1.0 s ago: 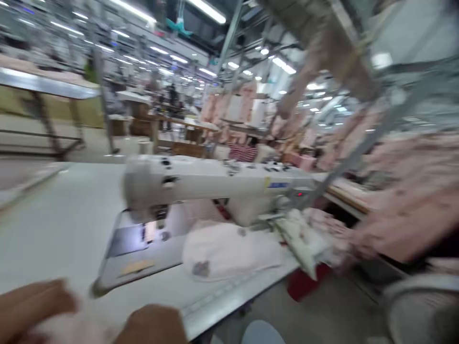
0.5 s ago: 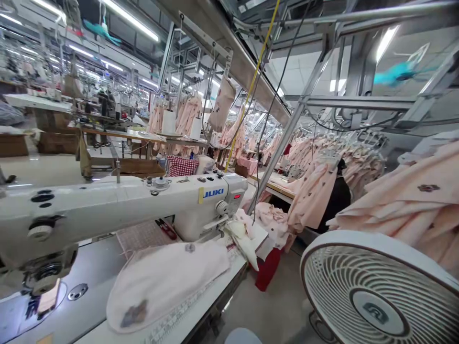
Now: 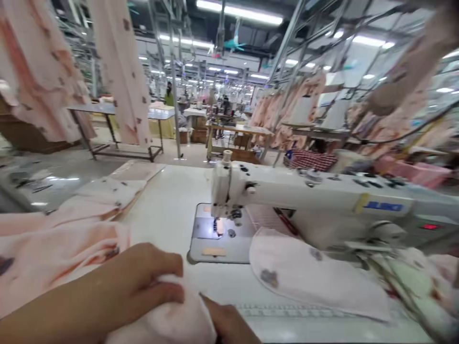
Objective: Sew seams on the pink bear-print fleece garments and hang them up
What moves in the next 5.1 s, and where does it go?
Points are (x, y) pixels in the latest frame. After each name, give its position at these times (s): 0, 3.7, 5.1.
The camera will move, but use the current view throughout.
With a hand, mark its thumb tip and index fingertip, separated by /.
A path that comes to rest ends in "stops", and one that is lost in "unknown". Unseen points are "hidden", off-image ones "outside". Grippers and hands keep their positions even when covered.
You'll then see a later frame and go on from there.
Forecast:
pink bear-print fleece garment: (93, 263) (92, 270) (123, 249)
left hand: (180, 288)/(179, 285) (201, 262)/(206, 240) unknown
right hand: outside/(179, 315) (218, 263)/(213, 269) (224, 271)/(218, 269)

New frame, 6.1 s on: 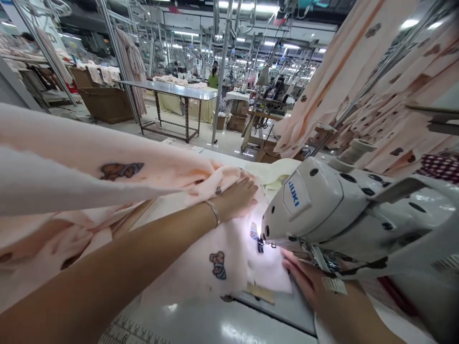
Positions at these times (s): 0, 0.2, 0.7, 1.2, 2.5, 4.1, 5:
pink bear-print fleece garment: (158, 191) (161, 202) (162, 206) (160, 205) (159, 199) (164, 203) (149, 244)
left hand: (253, 201)/(256, 196) (252, 254)/(256, 244) (237, 271)/(249, 276) (249, 254)/(241, 262) (249, 266)/(252, 252) (250, 265)/(250, 276) (229, 325)/(237, 286)
right hand: (296, 273)/(283, 260) (275, 290)/(263, 274) (264, 286)/(261, 276) (250, 306)/(243, 288) (264, 291)/(254, 283) (293, 258)/(278, 261) (276, 283)/(265, 268)

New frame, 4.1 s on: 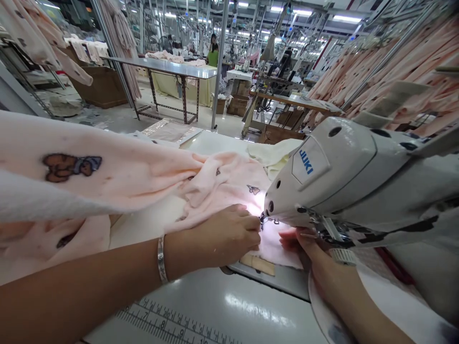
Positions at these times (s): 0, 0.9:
pink bear-print fleece garment: (161, 182) (148, 222)
left hand: (252, 241)/(251, 251) (231, 294)/(239, 261)
right hand: (297, 233)/(280, 237) (278, 257)/(267, 244)

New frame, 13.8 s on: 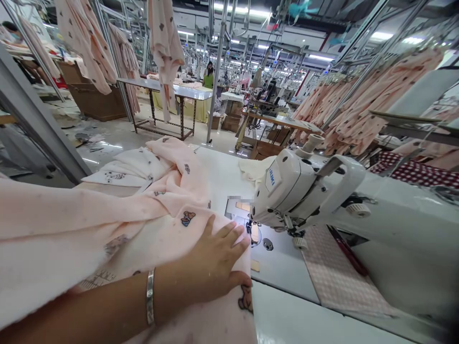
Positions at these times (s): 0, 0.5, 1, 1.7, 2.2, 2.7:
pink bear-print fleece garment: (136, 229) (146, 221) (147, 232) (148, 222) (109, 250) outside
left hand: (254, 279)/(253, 241) (253, 259)/(249, 250) (238, 310)/(251, 277) (238, 225)/(241, 208) (225, 249)/(219, 249) unknown

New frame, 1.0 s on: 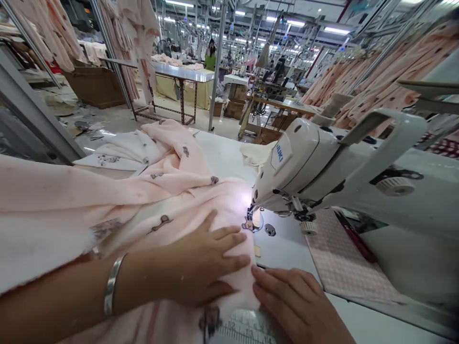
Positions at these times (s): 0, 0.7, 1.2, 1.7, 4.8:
pink bear-print fleece garment: (140, 215) (143, 206) (100, 233) hidden (156, 230)
left hand: (236, 294)/(251, 262) (238, 210)/(242, 193) (224, 234)/(217, 234) unknown
right hand: (271, 300)/(255, 287) (261, 239)/(251, 229) unknown

